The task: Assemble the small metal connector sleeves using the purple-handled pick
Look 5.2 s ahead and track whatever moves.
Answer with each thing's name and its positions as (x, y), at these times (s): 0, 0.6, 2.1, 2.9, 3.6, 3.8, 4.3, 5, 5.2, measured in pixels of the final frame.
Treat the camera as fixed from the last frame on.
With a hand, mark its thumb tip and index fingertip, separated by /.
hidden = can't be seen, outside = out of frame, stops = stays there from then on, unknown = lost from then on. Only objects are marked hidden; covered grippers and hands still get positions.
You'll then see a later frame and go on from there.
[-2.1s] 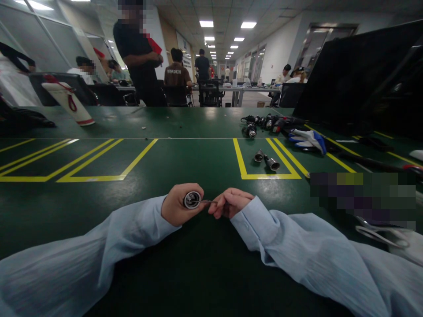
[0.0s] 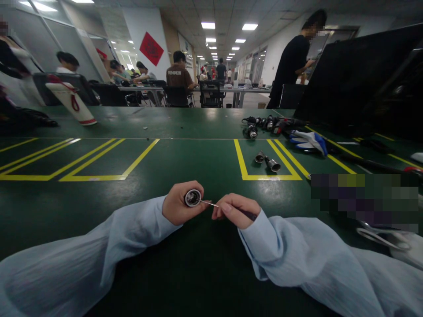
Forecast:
purple-handled pick: (229, 210) (235, 200) hidden hidden (275, 188) (262, 223) (238, 263) (241, 263) (243, 262)
metal connector sleeve: (192, 197) (191, 193) (291, 155) (282, 160) (273, 167) stops
metal connector sleeve: (272, 165) (272, 165) (272, 165) (272, 165) (265, 186) (243, 217) (211, 269) stops
left hand: (208, 203)/(201, 201) (195, 191)/(200, 198) (213, 208)/(216, 179) (213, 209)/(218, 184) (214, 219)/(223, 196) (222, 251)/(237, 225) (218, 282)/(236, 280) (216, 279)/(242, 275) (212, 275)/(235, 270)
right hand: (222, 205)/(219, 219) (223, 202)/(224, 205) (284, 154)/(290, 151) (282, 158)/(288, 157) (262, 191)/(268, 185) (249, 224)/(252, 219) (228, 278)/(230, 270) (237, 268)/(228, 267) (237, 260)/(228, 264)

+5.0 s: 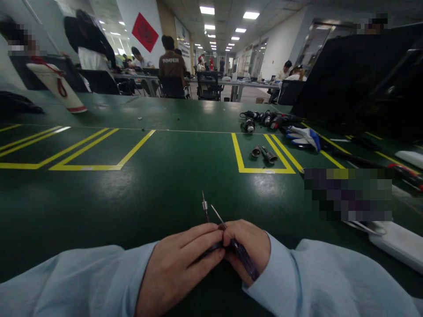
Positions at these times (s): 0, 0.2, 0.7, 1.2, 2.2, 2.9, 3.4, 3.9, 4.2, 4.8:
purple-handled pick: (236, 245) (238, 244) (259, 234) (261, 239) (249, 255) (269, 253) (256, 261) (257, 292) (275, 279) (259, 255)
metal connector sleeve: (214, 241) (213, 240) (205, 217) (207, 211) (212, 210) (211, 209) (212, 211) (214, 208) (214, 206) (217, 206)
small dark washer: hidden (218, 276) (218, 276) (218, 276) (218, 276) (218, 276) (218, 276) (217, 244) (216, 226) hidden
left hand: (213, 257)/(237, 253) (209, 254)/(231, 250) (202, 226)/(218, 217) (205, 222)/(215, 204) (212, 215)/(216, 201) (213, 216)/(217, 203) (214, 216)/(217, 204) (216, 216)/(219, 199) (219, 212)/(220, 192) (220, 213)/(221, 194)
right hand: (232, 250)/(224, 249) (232, 243)/(223, 245) (247, 227)/(251, 248) (239, 236)/(248, 260) (231, 252)/(227, 257) (250, 251)/(258, 280) (236, 259)/(252, 290) (227, 290)/(237, 308) (250, 278)/(244, 284) (236, 247)/(234, 251)

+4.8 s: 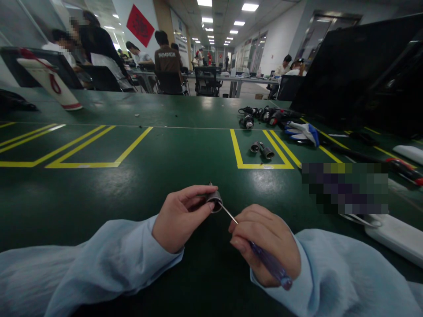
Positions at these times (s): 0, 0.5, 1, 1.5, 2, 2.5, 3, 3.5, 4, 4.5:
purple-handled pick: (255, 247) (252, 252) (249, 253) (250, 255) (245, 260) (249, 251) (247, 239) (254, 224) (254, 230) (251, 244)
right hand: (232, 240)/(231, 244) (230, 244)/(229, 246) (230, 246)/(227, 246) (228, 249)/(226, 248) (224, 248)/(225, 250) (229, 241)/(227, 245) (229, 235)/(224, 238) (235, 222)/(227, 225) (237, 227)/(229, 232) (231, 240)/(225, 244)

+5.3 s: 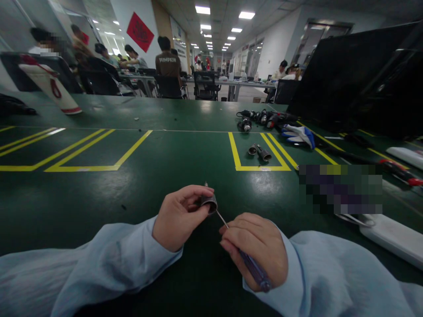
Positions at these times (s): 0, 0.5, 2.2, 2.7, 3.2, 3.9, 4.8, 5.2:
purple-handled pick: (243, 254) (249, 263) (182, 222) (121, 266) outside (266, 259) (263, 230) (260, 216)
metal connector sleeve: (209, 203) (206, 203) (131, 144) (61, 109) (85, 122) (198, 188) (209, 197) (208, 196)
small metal nut: (124, 207) (124, 207) hidden hidden hidden hidden (238, 264) (216, 220)
left hand: (215, 208)/(214, 196) (212, 208)/(212, 196) (142, 144)/(137, 135) (85, 112)/(70, 97) (100, 121)/(87, 107) (205, 190)/(202, 179) (212, 204)/(212, 186) (213, 205)/(210, 185)
right hand: (225, 242)/(220, 245) (227, 254)/(222, 254) (173, 233)/(166, 229) (28, 316)/outside outside (260, 284)/(236, 262) (248, 221)/(248, 238) (249, 212)/(239, 218)

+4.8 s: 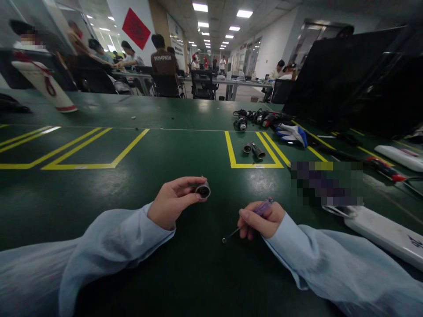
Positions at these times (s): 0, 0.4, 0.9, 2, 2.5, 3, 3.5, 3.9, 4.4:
purple-handled pick: (251, 218) (248, 205) (231, 217) (227, 220) (226, 231) (225, 222) (227, 221) (230, 226) (226, 226)
metal connector sleeve: (203, 190) (203, 189) (201, 191) (199, 196) (201, 199) (199, 198) (199, 198) (198, 197) (202, 198)
small metal nut: (224, 240) (206, 201) hidden hidden hidden hidden hidden hidden hidden
left hand: (206, 196)/(206, 181) (206, 197)/(205, 179) (203, 197)/(203, 180) (203, 196)/(208, 184) stops
right hand: (238, 210)/(238, 226) (238, 202)/(229, 207) (218, 212)/(211, 209) (212, 215)/(206, 212) (210, 220)/(206, 219) (214, 220)/(205, 216) (219, 219)/(208, 215) (219, 223)/(210, 220) (215, 220)/(207, 220)

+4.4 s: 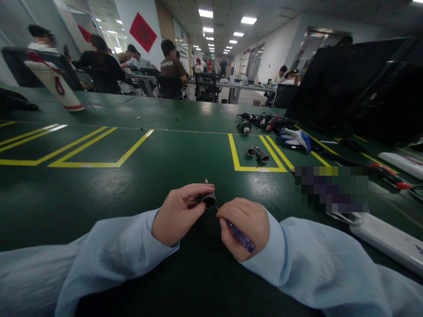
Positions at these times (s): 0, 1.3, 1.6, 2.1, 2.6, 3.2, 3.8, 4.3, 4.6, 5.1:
purple-handled pick: (234, 230) (238, 213) (241, 198) (243, 206) (239, 219) (242, 196) (245, 199) (243, 204) (242, 206) (244, 209)
left hand: (208, 205)/(216, 189) (209, 206)/(211, 189) (210, 202)/(209, 185) (210, 204)/(210, 188) (210, 206)/(211, 189) (211, 200)/(208, 184) (211, 202)/(208, 189) (208, 205)/(208, 197) (207, 203)/(207, 194) (216, 210)/(217, 199)
right hand: (224, 223)/(215, 223) (223, 212)/(215, 214) (231, 195)/(226, 195) (228, 205)/(222, 204) (226, 217)/(216, 215) (235, 194)/(230, 192) (231, 198)/(227, 198) (231, 203)/(228, 206) (231, 206)/(229, 209) (230, 211)/(228, 213)

